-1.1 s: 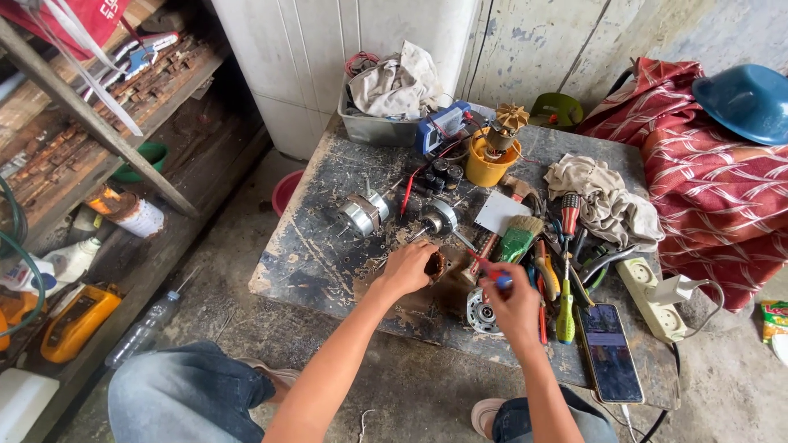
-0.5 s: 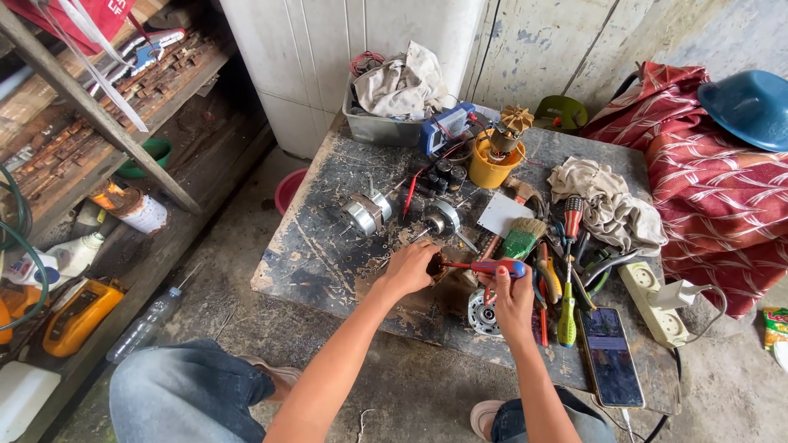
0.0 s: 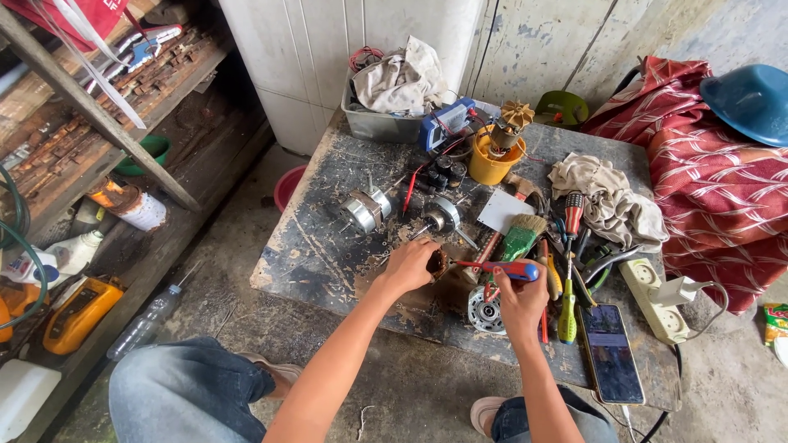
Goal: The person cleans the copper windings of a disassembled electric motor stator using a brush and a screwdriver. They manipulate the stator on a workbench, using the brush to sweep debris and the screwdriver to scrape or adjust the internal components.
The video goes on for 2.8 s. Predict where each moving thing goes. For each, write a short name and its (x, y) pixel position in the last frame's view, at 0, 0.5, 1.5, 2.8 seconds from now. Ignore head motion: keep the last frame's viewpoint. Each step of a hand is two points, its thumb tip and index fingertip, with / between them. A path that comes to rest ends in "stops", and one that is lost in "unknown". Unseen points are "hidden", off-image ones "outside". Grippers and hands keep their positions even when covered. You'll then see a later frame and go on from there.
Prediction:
red and blue screwdriver: (500, 268) (501, 268) (497, 274) (475, 276)
left hand: (431, 283)/(438, 250) (429, 279)/(439, 249) (446, 289)/(430, 258) (419, 285)/(427, 253)
right hand: (494, 268)/(517, 264) (496, 268)/(517, 265) (496, 271)/(514, 269) (466, 279)/(484, 268)

